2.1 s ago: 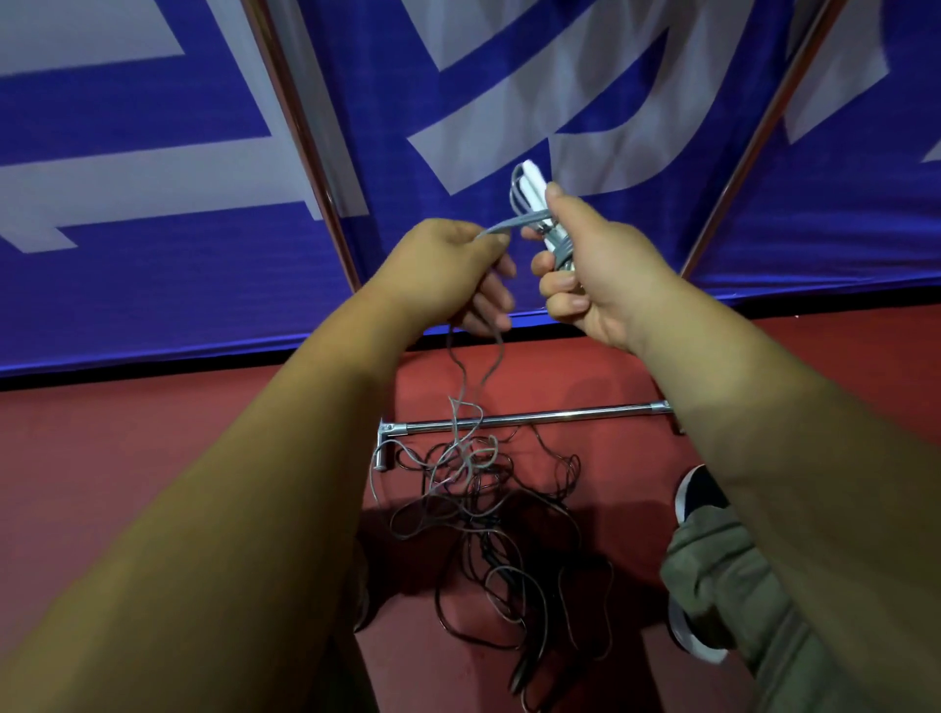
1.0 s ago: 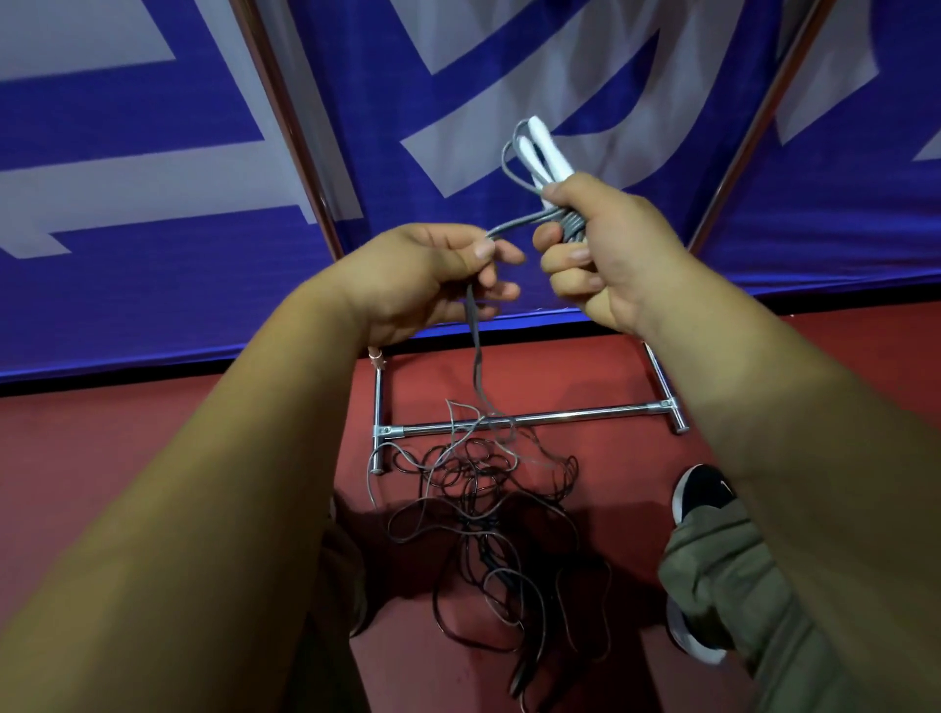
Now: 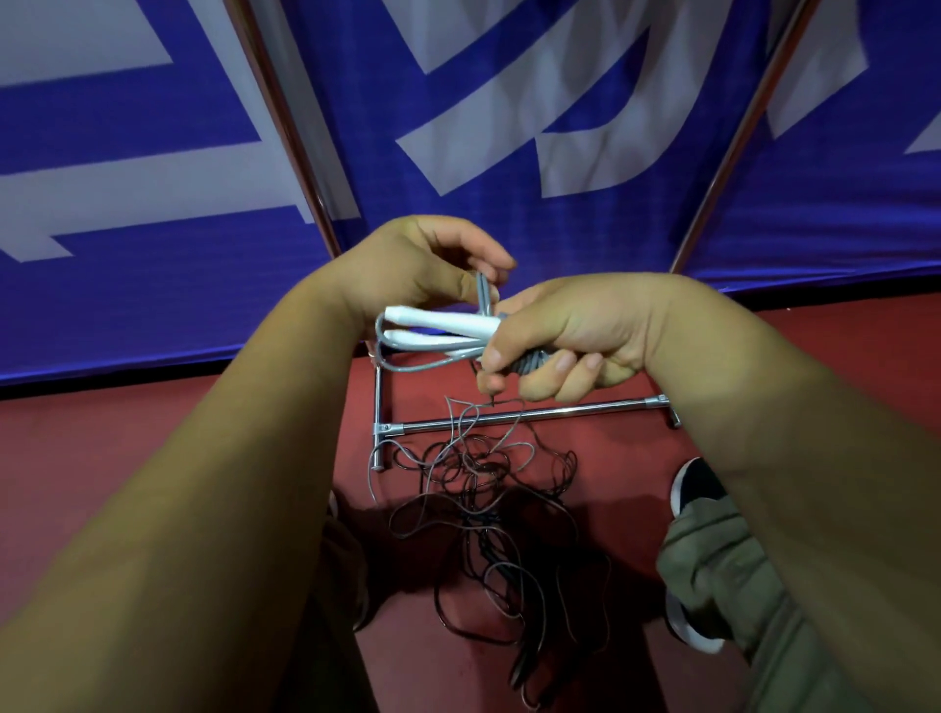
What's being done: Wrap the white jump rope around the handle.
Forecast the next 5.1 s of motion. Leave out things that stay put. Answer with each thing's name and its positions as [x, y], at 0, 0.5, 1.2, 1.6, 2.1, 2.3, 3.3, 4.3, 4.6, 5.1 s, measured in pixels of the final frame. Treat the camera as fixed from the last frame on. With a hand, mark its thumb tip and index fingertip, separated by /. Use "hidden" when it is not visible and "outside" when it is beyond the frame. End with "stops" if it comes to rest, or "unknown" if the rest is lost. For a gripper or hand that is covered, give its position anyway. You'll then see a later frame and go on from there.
white-handled jump rope with gray cord: [503, 344] [505, 318] [524, 265] [550, 223] [536, 234] [545, 230] [491, 336] [515, 285] [521, 269] [522, 254]
left hand: [480, 302]/[502, 277] [469, 329]/[493, 300] [474, 388]/[483, 373] [473, 291]/[462, 288] [463, 219]/[483, 236] [475, 207]/[511, 234] [459, 311]/[475, 298] [474, 267]/[494, 263] [472, 295]/[473, 293] [499, 255]/[500, 303]
right hand: [492, 374]/[486, 363] [513, 347]/[513, 345] [514, 293]/[496, 268] [524, 254]/[520, 223] [542, 180]/[520, 222] [544, 175]/[525, 218] [476, 333]/[471, 355] [504, 285]/[515, 302] [507, 220]/[506, 273] [509, 213]/[508, 250]

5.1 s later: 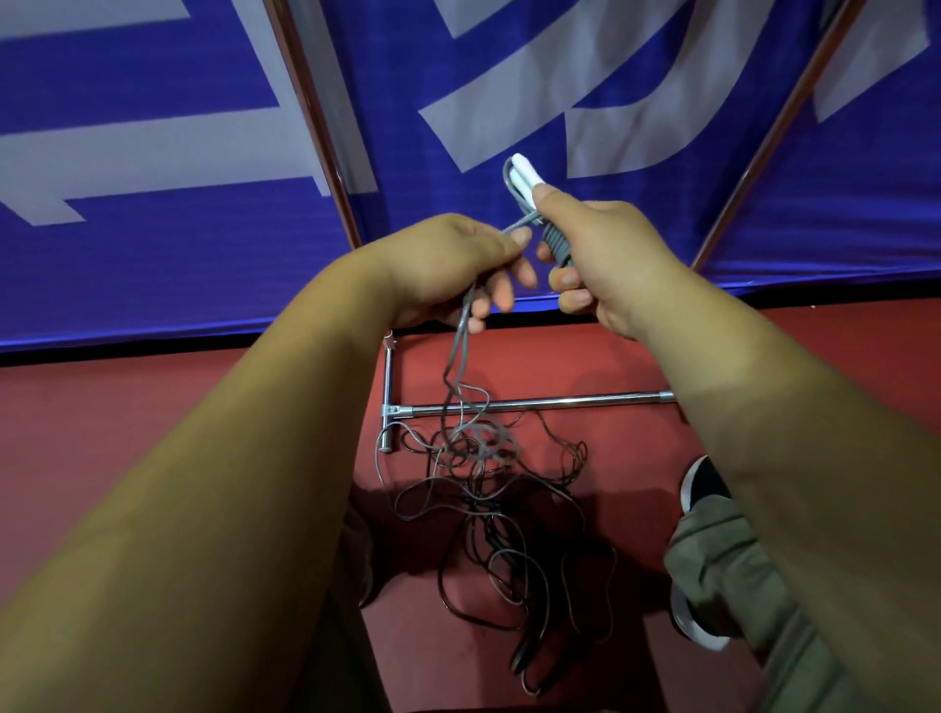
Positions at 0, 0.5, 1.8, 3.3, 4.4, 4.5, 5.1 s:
white-handled jump rope with gray cord: [550, 232] [555, 230] [534, 301] [548, 260] [577, 229] [582, 228] [548, 243]
left hand: [526, 232]/[524, 284] [508, 283]/[527, 289] [492, 246]/[493, 224] [500, 314]/[496, 300] [512, 238]/[510, 271] [508, 226]/[515, 262] [493, 281]/[493, 306]
right hand: [539, 188]/[535, 229] [540, 197]/[549, 220] [502, 265]/[503, 296] [533, 213]/[531, 251] [562, 203]/[560, 219] [564, 200]/[563, 214] [528, 212]/[525, 238]

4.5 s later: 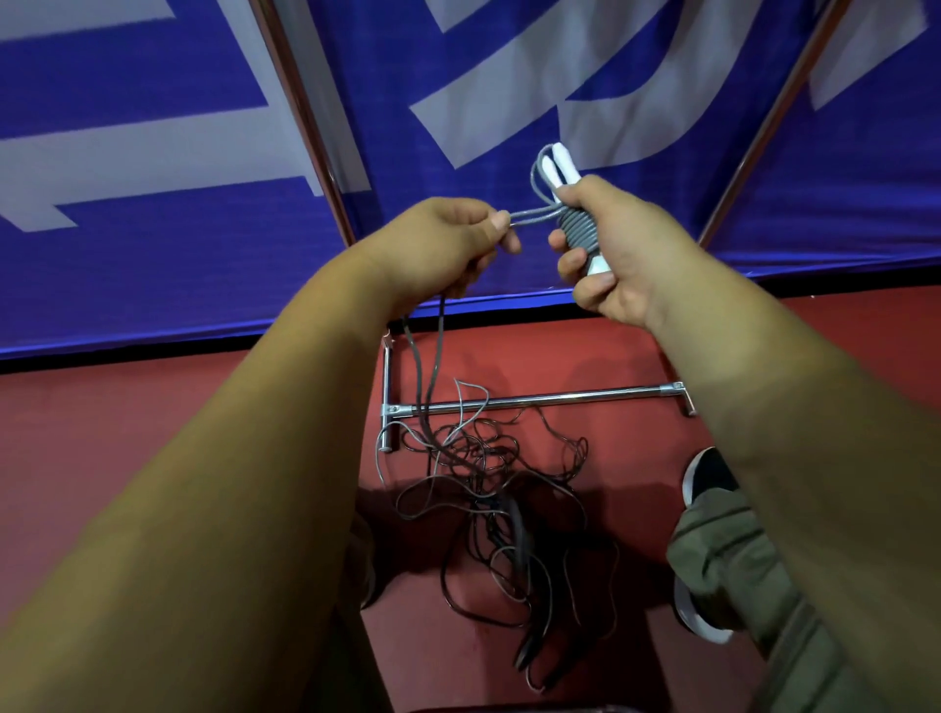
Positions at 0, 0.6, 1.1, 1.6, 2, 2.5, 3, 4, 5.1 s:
white-handled jump rope with gray cord: [576, 222] [542, 239] [529, 346] [544, 292] [546, 260] [554, 247] [534, 266] [537, 303] [547, 271]
left hand: [501, 222]/[509, 258] [487, 279]/[488, 303] [495, 268]/[507, 266] [496, 280]/[507, 276] [498, 250]/[497, 276] [503, 272]/[515, 285] [479, 278]/[483, 286] [477, 290]/[487, 270] [500, 277]/[493, 279]
right hand: [557, 195]/[557, 209] [521, 207]/[519, 233] [492, 339]/[498, 374] [526, 246]/[521, 289] [532, 230]/[526, 257] [532, 190]/[528, 241] [508, 240]/[511, 272] [500, 284]/[510, 296] [522, 213]/[522, 261]

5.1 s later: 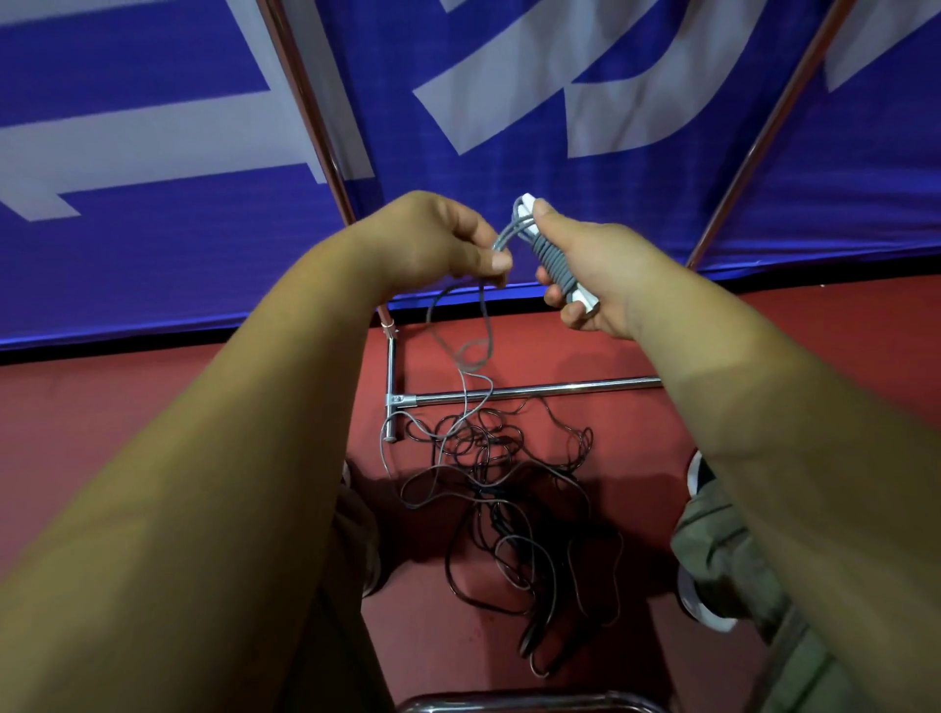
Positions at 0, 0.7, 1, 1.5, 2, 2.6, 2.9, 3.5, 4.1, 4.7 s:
white-handled jump rope with gray cord: [553, 257] [536, 254] [531, 280] [540, 332] [530, 288] [543, 269] [541, 261] [546, 378] [538, 241] [569, 213]
left hand: [505, 264]/[498, 266] [494, 260]/[493, 281] [475, 276]/[478, 286] [492, 288]/[512, 277] [502, 295]/[473, 298] [495, 276]/[505, 286] [506, 273]/[505, 271] [492, 308]/[508, 292] [507, 291]/[482, 288] [503, 238]/[529, 255]
right hand: [528, 198]/[528, 247] [512, 212]/[502, 265] [499, 251]/[456, 306] [490, 311]/[509, 334] [495, 225]/[497, 276] [504, 209]/[509, 247] [491, 205]/[498, 261] [467, 347]/[483, 362] [521, 245]/[529, 245] [518, 129]/[518, 180]

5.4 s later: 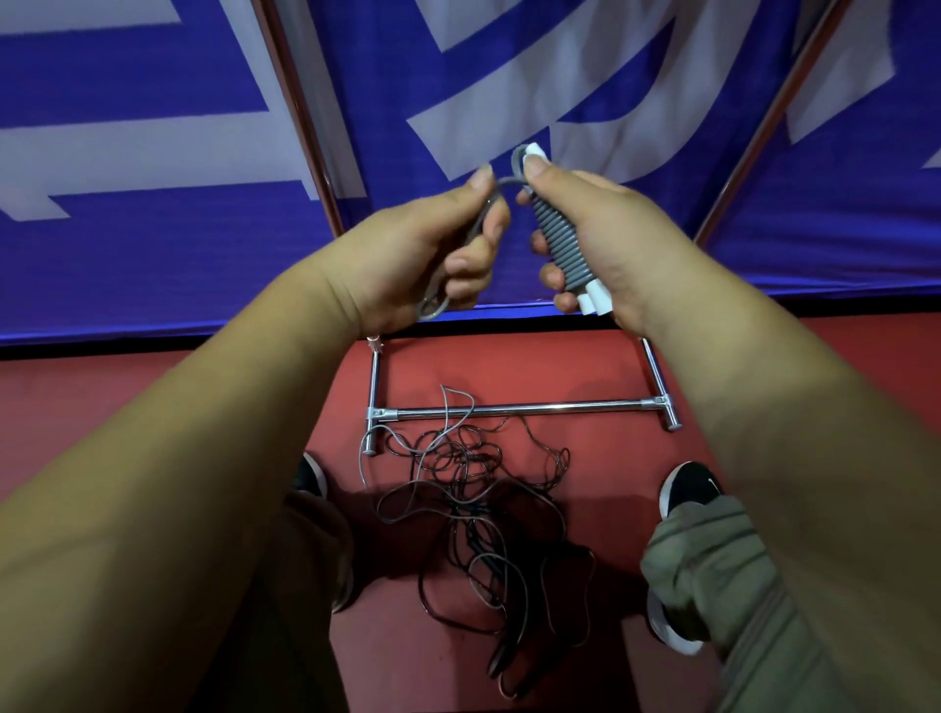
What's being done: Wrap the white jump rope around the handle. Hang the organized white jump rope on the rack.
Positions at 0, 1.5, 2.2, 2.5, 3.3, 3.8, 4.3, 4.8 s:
white-handled jump rope with gray cord: [562, 240] [511, 333] [509, 330] [514, 302] [506, 306] [501, 306] [510, 293] [505, 296]
left hand: [491, 181]/[497, 242] [460, 301]/[477, 300] [460, 280]/[489, 257] [462, 263]/[483, 191] [485, 238]/[492, 238] [484, 253]/[479, 235] [483, 204]/[495, 218] [478, 213]/[498, 214]
right hand: [526, 158]/[518, 204] [453, 285]/[451, 357] [473, 284]/[470, 315] [502, 211]/[471, 272] [502, 216]/[462, 287] [498, 226]/[457, 284] [511, 212]/[477, 274] [492, 208]/[464, 279]

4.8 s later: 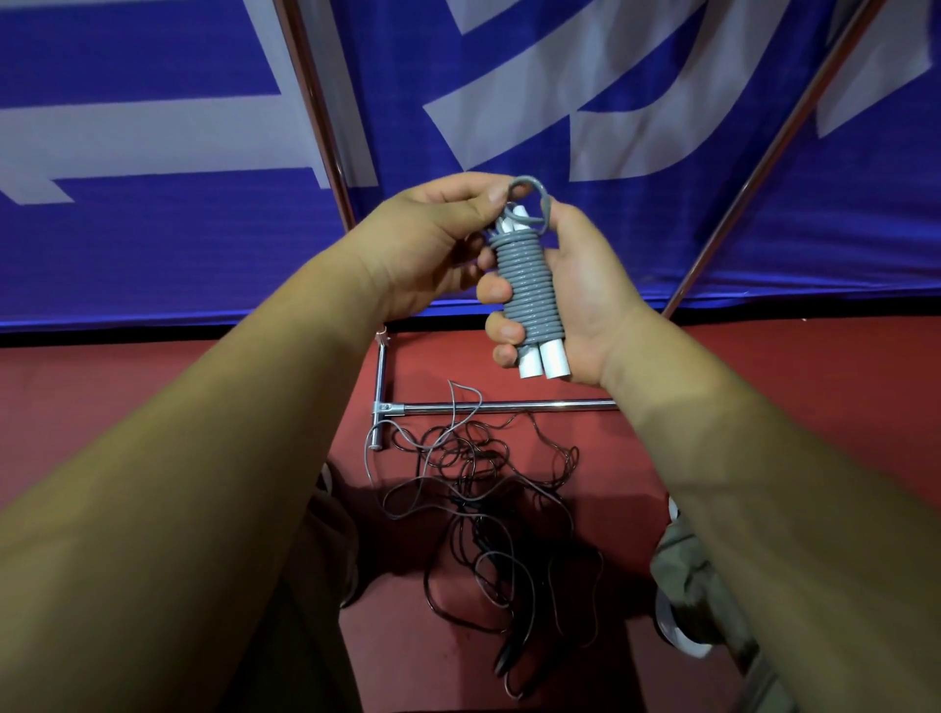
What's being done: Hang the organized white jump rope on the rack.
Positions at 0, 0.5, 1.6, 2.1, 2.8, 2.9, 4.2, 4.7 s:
white-handled jump rope with gray cord: [529, 290] [521, 298] [539, 292] [538, 304] [526, 272] [534, 264] [527, 356] [655, 177]
left hand: [502, 202]/[523, 204] [490, 233]/[499, 224] [488, 227]/[497, 213] [501, 254]/[497, 242] [464, 242]/[471, 253] [464, 243]/[468, 249] [524, 189]/[514, 201] outside
right hand: [519, 197]/[489, 271] [526, 197]/[474, 279] [532, 197]/[503, 276] [527, 214]/[503, 291] [491, 266]/[507, 232] [513, 272]/[524, 239] [499, 305]/[498, 284] outside

